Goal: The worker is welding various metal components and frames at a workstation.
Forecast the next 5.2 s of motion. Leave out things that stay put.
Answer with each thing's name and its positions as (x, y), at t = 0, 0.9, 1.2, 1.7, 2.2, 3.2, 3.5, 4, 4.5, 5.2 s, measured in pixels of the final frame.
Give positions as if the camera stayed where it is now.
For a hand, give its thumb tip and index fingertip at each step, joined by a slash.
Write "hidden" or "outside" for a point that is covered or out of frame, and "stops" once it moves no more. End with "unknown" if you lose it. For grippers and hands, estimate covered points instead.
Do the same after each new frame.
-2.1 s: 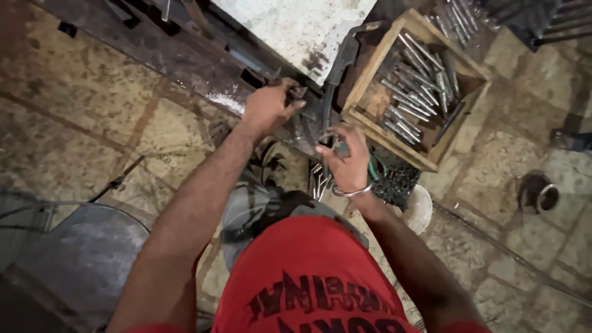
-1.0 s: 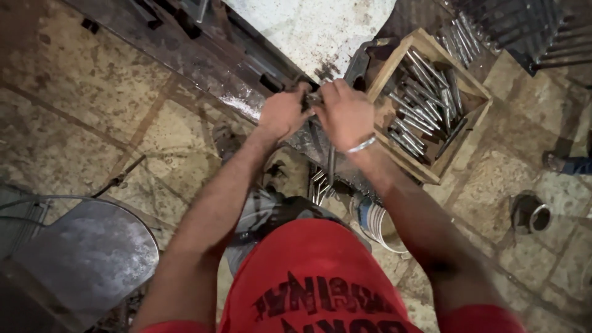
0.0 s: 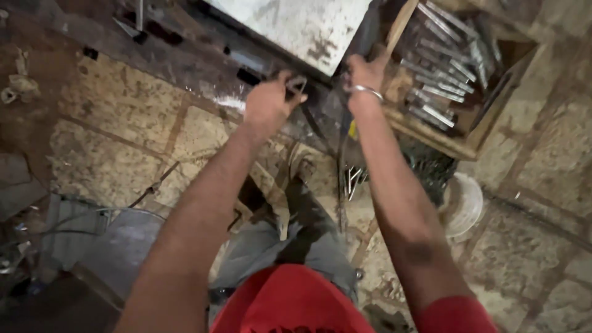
black welding torch with cable: (352, 61) (304, 161) (304, 152) (302, 150) (300, 150) (320, 168) (340, 211) (463, 300) outside outside
short steel channel piece: (296, 86) (297, 81) (297, 79) (298, 76) (297, 76) (299, 70) (296, 75) (296, 75) (296, 75) (298, 88)
right hand: (352, 56)/(378, 42) (300, 173)/(320, 161) (299, 163)/(315, 162) (297, 160)/(315, 157) (294, 161)/(313, 157) (312, 183)/(332, 172) (333, 230)/(348, 216) outside/(433, 275) outside outside

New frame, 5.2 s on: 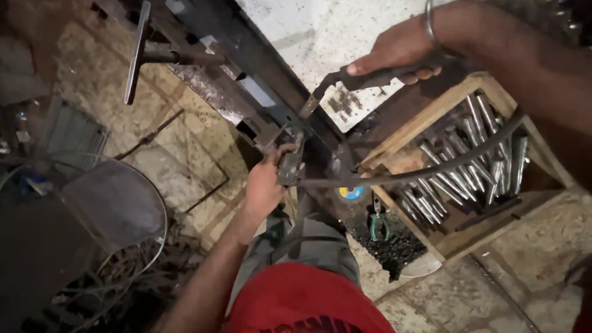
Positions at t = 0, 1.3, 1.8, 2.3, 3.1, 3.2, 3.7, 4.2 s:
black welding torch with cable: (375, 76) hidden hidden (355, 78) (371, 101) (372, 104) (379, 116) (379, 119)

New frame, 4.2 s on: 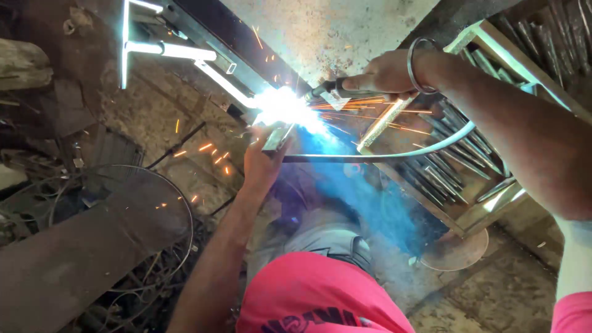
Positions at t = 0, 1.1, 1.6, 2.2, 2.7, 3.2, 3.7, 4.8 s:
black welding torch with cable: (359, 89) (361, 101) (374, 144) (361, 143) (360, 144) (359, 151) (355, 162) (339, 181)
right hand: (347, 86)/(382, 98) (342, 98)/(393, 111) (371, 135)/(369, 139) (359, 132)/(361, 155) (358, 132)/(359, 157) (355, 140)/(358, 164) (355, 148)/(352, 167) (340, 171)/(339, 192)

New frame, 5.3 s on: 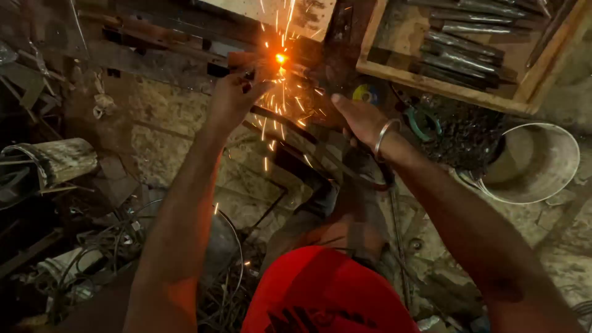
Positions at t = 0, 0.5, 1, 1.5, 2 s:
black welding torch with cable: (342, 113) (336, 110) (331, 116) (328, 117) (322, 114)
left hand: (270, 84)/(265, 61) (271, 88)/(267, 66) (266, 97)/(260, 65) (249, 117)/(231, 81) (234, 139)/(215, 106)
right hand: (336, 95)/(344, 125) (333, 102)/(340, 135) (327, 109)/(339, 144) (324, 113)/(332, 142) (324, 115)/(332, 147)

